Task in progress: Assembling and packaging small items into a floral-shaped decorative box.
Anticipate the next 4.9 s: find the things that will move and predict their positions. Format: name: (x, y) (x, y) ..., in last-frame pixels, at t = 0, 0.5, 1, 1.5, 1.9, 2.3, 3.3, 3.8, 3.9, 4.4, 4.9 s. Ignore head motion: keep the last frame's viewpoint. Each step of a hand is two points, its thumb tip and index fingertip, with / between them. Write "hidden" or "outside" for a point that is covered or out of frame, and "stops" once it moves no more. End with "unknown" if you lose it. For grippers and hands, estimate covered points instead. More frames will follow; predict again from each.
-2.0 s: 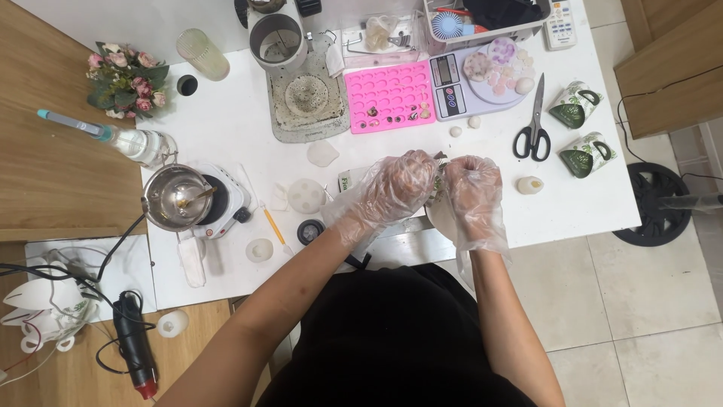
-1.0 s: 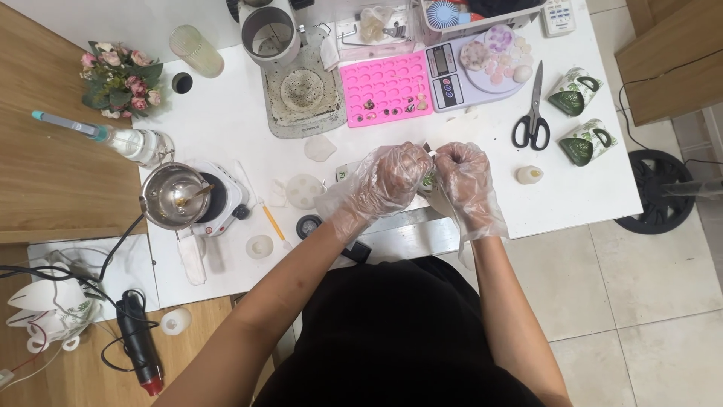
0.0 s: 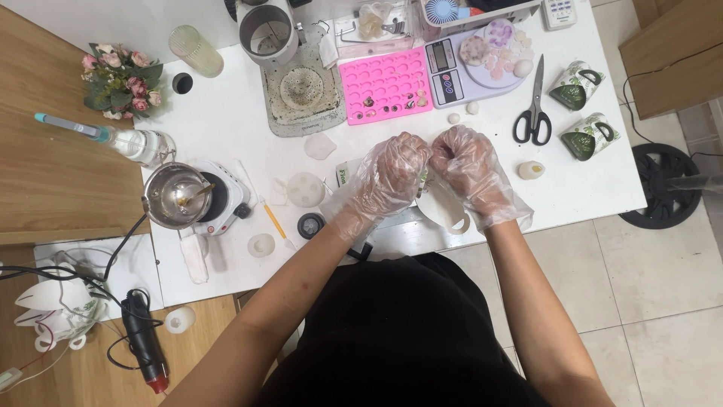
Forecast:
green and white leaf-print petal gift box: (433, 192) (433, 151) (424, 169) (424, 178) (423, 166) (415, 157) (404, 165) (410, 177) (409, 178) (410, 168) (408, 169)
left hand: (417, 168)/(428, 153) (418, 147)/(416, 149) (412, 159)/(417, 160) (419, 165)/(410, 167) (418, 161)/(412, 160) (421, 163)/(420, 171) (408, 159)/(402, 161) (411, 163)/(403, 163) (413, 164)/(404, 164) (409, 164)/(402, 164) (401, 165)/(393, 171)
right hand: (432, 155)/(439, 158) (432, 159)/(429, 159) (433, 157)/(432, 166) (433, 159)/(435, 162) (438, 162)/(437, 167) (430, 158)/(431, 170) (416, 181)/(421, 184) (410, 175)/(420, 176) (409, 175)/(420, 177) (409, 182)/(426, 189) (411, 177)/(428, 190)

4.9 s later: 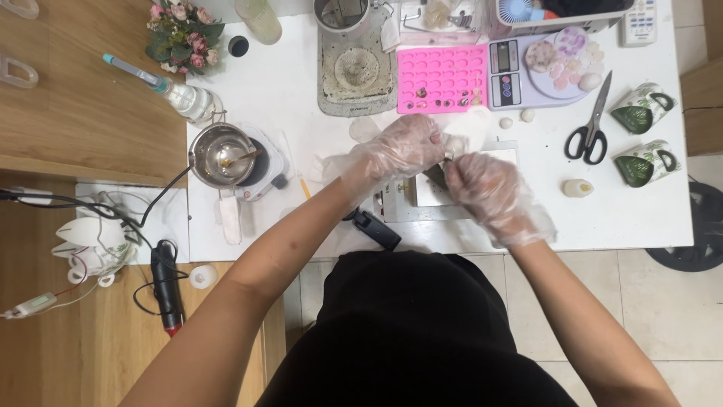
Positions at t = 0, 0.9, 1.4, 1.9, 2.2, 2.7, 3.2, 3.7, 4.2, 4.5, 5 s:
green and white leaf-print petal gift box: (447, 158) (449, 159) (448, 154) (452, 161) (456, 167) (452, 170) (459, 169) (459, 165) (409, 181) (384, 190) (455, 162)
small translucent printed sachet: hidden hidden (424, 121) (424, 121) (424, 121) (424, 121) (424, 121) (424, 121) (424, 121) (436, 123) (555, 52)
left hand: (441, 152)/(431, 158) (448, 158)/(437, 154) (432, 158)/(440, 131) (446, 169)/(452, 150) (446, 178)/(449, 159) (445, 179)/(436, 170) (454, 179)/(455, 160) (452, 175)/(454, 142) (392, 188)/(399, 163) (374, 210)/(372, 179) (440, 169)/(446, 139)
right hand: (449, 166)/(464, 182) (463, 165)/(463, 167) (443, 187)/(474, 119) (452, 189)/(460, 153) (450, 196)/(463, 158) (453, 202)/(467, 154) (454, 194)/(478, 164) (462, 191)/(467, 173) (449, 92)/(438, 85) (431, 118)/(444, 113) (528, 70)/(528, 23)

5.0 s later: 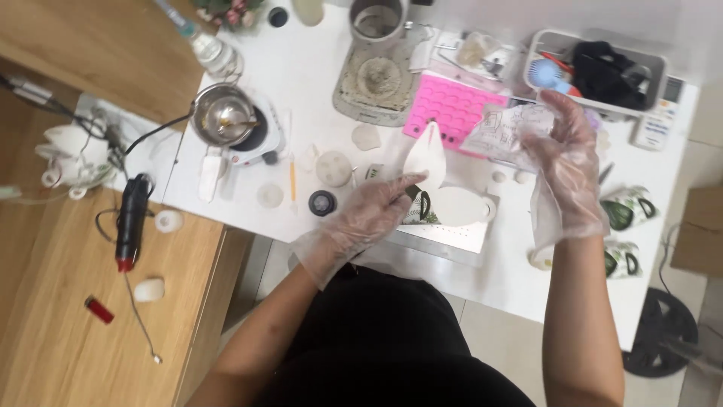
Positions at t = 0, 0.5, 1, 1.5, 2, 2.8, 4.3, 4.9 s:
green and white leaf-print petal gift box: (425, 200) (413, 146) stops
small translucent printed sachet: (505, 131) (400, 274) (358, 251) (383, 209) (339, 235) (367, 208) (350, 233) (402, 223)
left hand: (407, 201)/(424, 175) (443, 233)/(467, 163) (425, 164)/(415, 169) (423, 169)/(410, 162) (436, 202)/(441, 191) (437, 171)/(439, 175) (417, 205)/(446, 196) (446, 219)/(445, 232)
right hand: (522, 140)/(537, 96) (481, 204)/(500, 157) (476, 226)/(493, 196) (474, 181)/(484, 193) (444, 189)/(485, 143) (429, 214)/(450, 181) (460, 229)/(437, 207) (460, 219)/(476, 198)

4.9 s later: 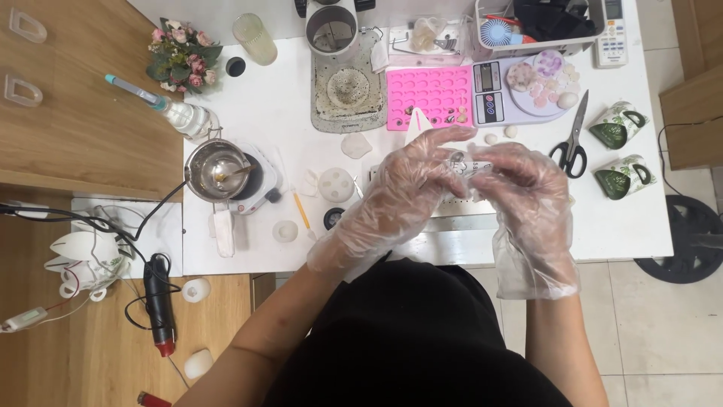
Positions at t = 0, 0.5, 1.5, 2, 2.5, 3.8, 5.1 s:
green and white leaf-print petal gift box: (419, 124) (419, 124) (423, 183) (419, 191) (424, 191) (397, 188) (404, 180)
small translucent printed sachet: (463, 173) (463, 184) (448, 180) (440, 184) (478, 190) hidden hidden
left hand: (459, 189)/(466, 199) (444, 161)/(462, 173) (436, 229)/(395, 158) (427, 221)/(421, 181) (431, 219)/(421, 176) (387, 164)/(386, 160) (393, 167)/(391, 159)
right hand: (473, 184)/(479, 160) (482, 193)/(477, 187) (458, 169)/(456, 173) (437, 186)/(447, 188) (473, 188)/(486, 181) (408, 178)/(408, 183) (411, 167)/(411, 174)

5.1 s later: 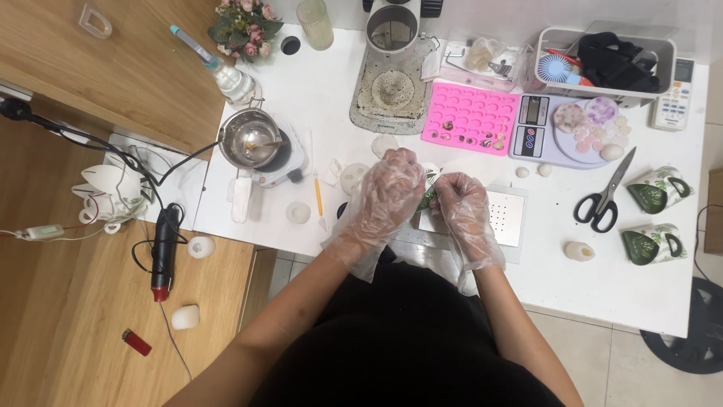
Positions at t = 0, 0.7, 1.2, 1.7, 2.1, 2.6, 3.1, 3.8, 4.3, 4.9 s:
green and white leaf-print petal gift box: (428, 190) (434, 192) (446, 181) (458, 170) (447, 181) (444, 207) (445, 205) (448, 200) (450, 189) (444, 193)
left hand: (420, 176)/(419, 167) (424, 182)/(425, 178) (431, 177)/(427, 173) (436, 175)/(425, 173) (430, 186)/(428, 183) (439, 210)/(441, 198) (440, 203)/(443, 195) (435, 201)/(437, 195) (437, 192)/(445, 179) (440, 190)/(439, 184)
right hand: (437, 180)/(436, 188) (443, 181)/(441, 188) (431, 197)/(438, 208) (437, 189)/(444, 200) (441, 198)/(440, 210) (448, 191)/(450, 201) (452, 192)/(451, 198) (451, 197)/(446, 208) (454, 194)/(449, 201) (447, 188)/(446, 197)

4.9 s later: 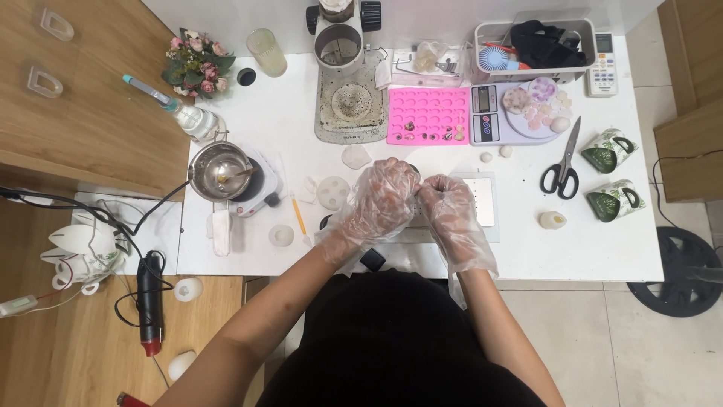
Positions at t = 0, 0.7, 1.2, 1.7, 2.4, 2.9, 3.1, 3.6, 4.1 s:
green and white leaf-print petal gift box: (417, 192) (403, 188) (409, 190) (415, 189) (427, 185) stops
left hand: (412, 189)/(411, 184) (418, 203)/(409, 167) (423, 203)/(419, 173) (419, 201)/(416, 171) (430, 199)/(423, 207) (437, 209)/(431, 213) (442, 207)/(432, 210) (440, 202)/(431, 212) (439, 208)/(430, 213)
right hand: (419, 187)/(419, 195) (418, 177)/(421, 173) (417, 184)/(420, 180) (434, 191)/(427, 182) (447, 183)/(455, 193) (456, 185)/(456, 192) (458, 189)/(460, 188) (454, 197)/(455, 194) (448, 192)/(458, 195)

